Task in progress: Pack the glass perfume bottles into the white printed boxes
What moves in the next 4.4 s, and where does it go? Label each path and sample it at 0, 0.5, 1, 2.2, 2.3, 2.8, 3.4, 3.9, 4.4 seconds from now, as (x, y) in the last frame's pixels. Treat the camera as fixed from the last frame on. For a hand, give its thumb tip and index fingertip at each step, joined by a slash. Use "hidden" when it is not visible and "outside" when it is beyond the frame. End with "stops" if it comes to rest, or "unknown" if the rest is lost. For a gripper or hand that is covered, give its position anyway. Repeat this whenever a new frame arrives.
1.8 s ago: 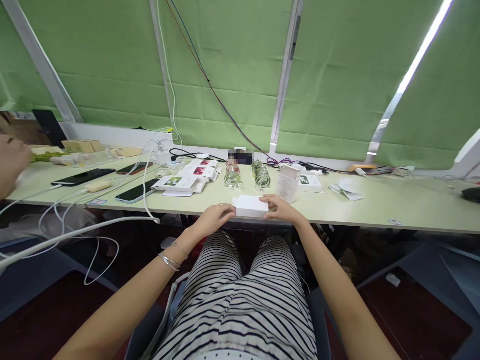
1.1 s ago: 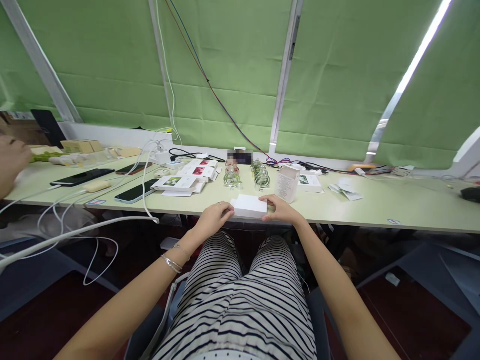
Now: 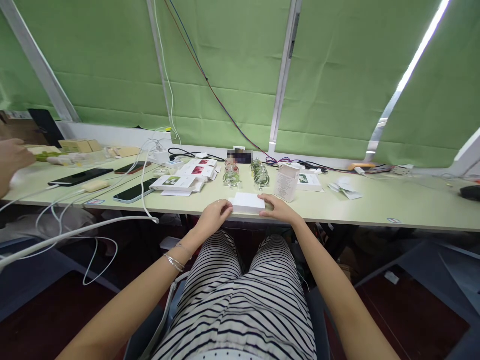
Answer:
white cardboard insert: (247, 203) (248, 204) (249, 202) (229, 190) (229, 191) (234, 195) (215, 182) stops
white box with green print: (287, 183) (287, 183) (287, 183) (287, 183) (287, 183) (281, 183) (244, 195) (244, 202) (241, 205)
left hand: (232, 209)/(232, 211) (233, 210)/(232, 212) (229, 204)/(229, 199) (242, 210)/(238, 191) (242, 210)/(236, 190) (246, 217)/(242, 195) (232, 197)/(217, 180) (237, 203)/(219, 184) (234, 202)/(216, 182)
right hand: (260, 214)/(257, 197) (260, 217)/(259, 199) (260, 214)/(260, 197) (249, 206)/(252, 183) (272, 187)/(282, 172) (283, 194)/(286, 187) (257, 209)/(249, 199) (251, 212)/(246, 206) (250, 213)/(244, 205)

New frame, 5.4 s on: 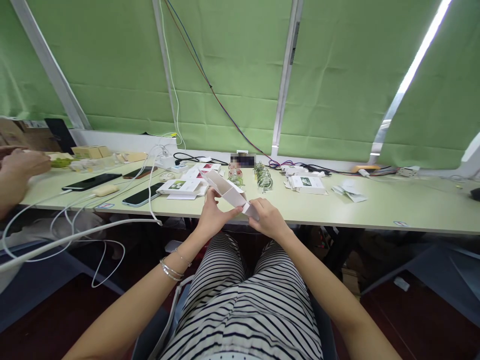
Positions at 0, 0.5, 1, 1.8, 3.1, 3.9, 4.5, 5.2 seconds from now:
white cardboard insert: (226, 189) (224, 189) (235, 191) hidden hidden hidden hidden hidden
white box with green print: (251, 210) (247, 204) (242, 204) (306, 186) (304, 187) (308, 187) (305, 186) (275, 196)
left hand: (241, 208)/(223, 191) (235, 203)/(218, 176) (232, 205)/(242, 201) (237, 214)/(237, 198) (236, 219)/(235, 206) (236, 219)/(236, 206) (236, 219)/(236, 206) (243, 219)/(244, 198)
right hand: (252, 217)/(247, 207) (255, 215)/(250, 202) (250, 218)/(248, 205) (306, 195)/(312, 189) (307, 189)/(313, 174) (305, 192)/(317, 181) (303, 194)/(310, 191) (283, 201)/(280, 194)

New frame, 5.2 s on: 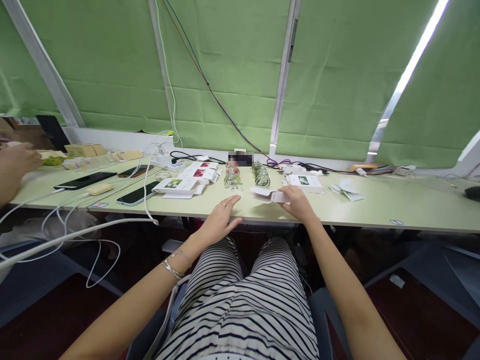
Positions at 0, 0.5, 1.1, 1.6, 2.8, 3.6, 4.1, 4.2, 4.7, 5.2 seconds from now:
white box with green print: (272, 195) (247, 210) (291, 201) (300, 201) (252, 208) stops
left hand: (240, 218)/(241, 197) (242, 229)/(250, 220) (236, 230)/(242, 211) (236, 231)/(243, 211) (242, 220)/(243, 202) (238, 218)/(242, 205) stops
right hand: (280, 200)/(277, 193) (256, 225)/(251, 204) (294, 207)/(294, 195) (307, 203)/(306, 194) (263, 205)/(264, 197) (266, 218)/(261, 199) stops

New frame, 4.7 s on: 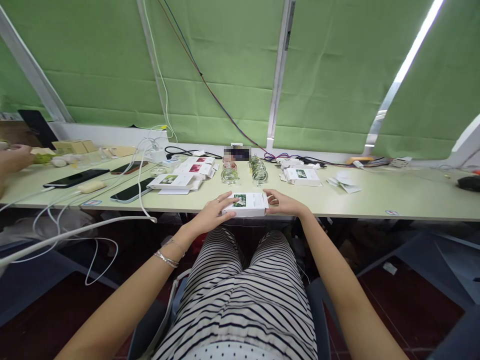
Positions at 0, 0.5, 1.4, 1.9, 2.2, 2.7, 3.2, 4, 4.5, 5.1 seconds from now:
white box with green print: (247, 204) (246, 204) (246, 204) (245, 204) (246, 204) (245, 204) (286, 180) (307, 192) stops
left hand: (235, 213)/(239, 200) (235, 213)/(239, 200) (235, 213)/(239, 200) (235, 213)/(239, 200) (235, 213)/(239, 200) (236, 213)/(239, 199) (234, 213)/(228, 188) (234, 217)/(233, 196) stops
right hand: (266, 213)/(262, 191) (264, 215)/(261, 193) (265, 202)/(263, 191) (264, 204)/(264, 199) (263, 206)/(263, 200) (258, 202)/(256, 190) (290, 188)/(290, 181) (317, 195)/(311, 186) (268, 178)/(270, 165) (266, 178)/(267, 175)

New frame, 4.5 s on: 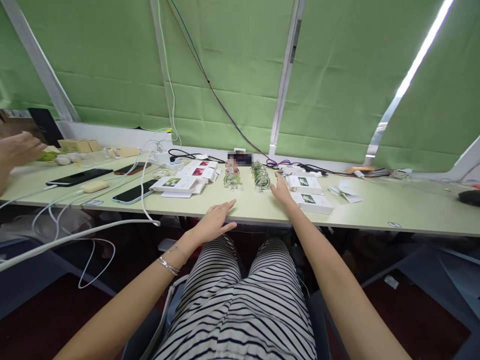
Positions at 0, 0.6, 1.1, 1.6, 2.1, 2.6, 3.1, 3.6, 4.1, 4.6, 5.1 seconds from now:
round green glass perfume bottle: (263, 182) (265, 183) (252, 198) (248, 199) (247, 196) (253, 197) stops
left hand: (236, 223)/(236, 202) (236, 224)/(236, 203) (237, 225)/(239, 201) (238, 215)/(235, 195) (252, 199)/(248, 191) (257, 201)/(256, 194) stops
right hand: (271, 185)/(273, 172) (269, 184)/(270, 182) (258, 201)/(258, 196) (257, 197)/(255, 193) (261, 193)/(258, 192) (259, 182)/(260, 180) (256, 184)/(257, 183) (256, 185)/(255, 184) (256, 179)/(254, 178) (256, 185)/(253, 184) (256, 185)/(254, 184)

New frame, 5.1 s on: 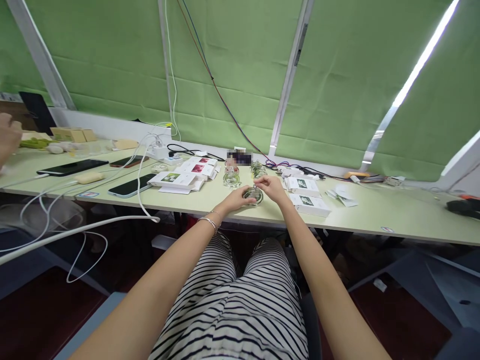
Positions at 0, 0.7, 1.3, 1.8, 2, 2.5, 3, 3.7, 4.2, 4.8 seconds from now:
white box with green print: (310, 204) (310, 204) (310, 204) (310, 204) (310, 204) (310, 204) (310, 204) (310, 204) (303, 203) (273, 203)
small clear bottle cap: hidden hidden (259, 176) (256, 182) (256, 183) (255, 183) (255, 183) (256, 184) (256, 184) (252, 183)
right hand: (256, 185)/(254, 184) (258, 185)/(254, 179) (259, 177)/(263, 173) (255, 191)/(255, 180) (255, 192)/(254, 179) (255, 199)/(254, 178) (259, 198)/(254, 178) (259, 198)/(254, 181) (300, 216)/(303, 194) (281, 222)/(271, 202)

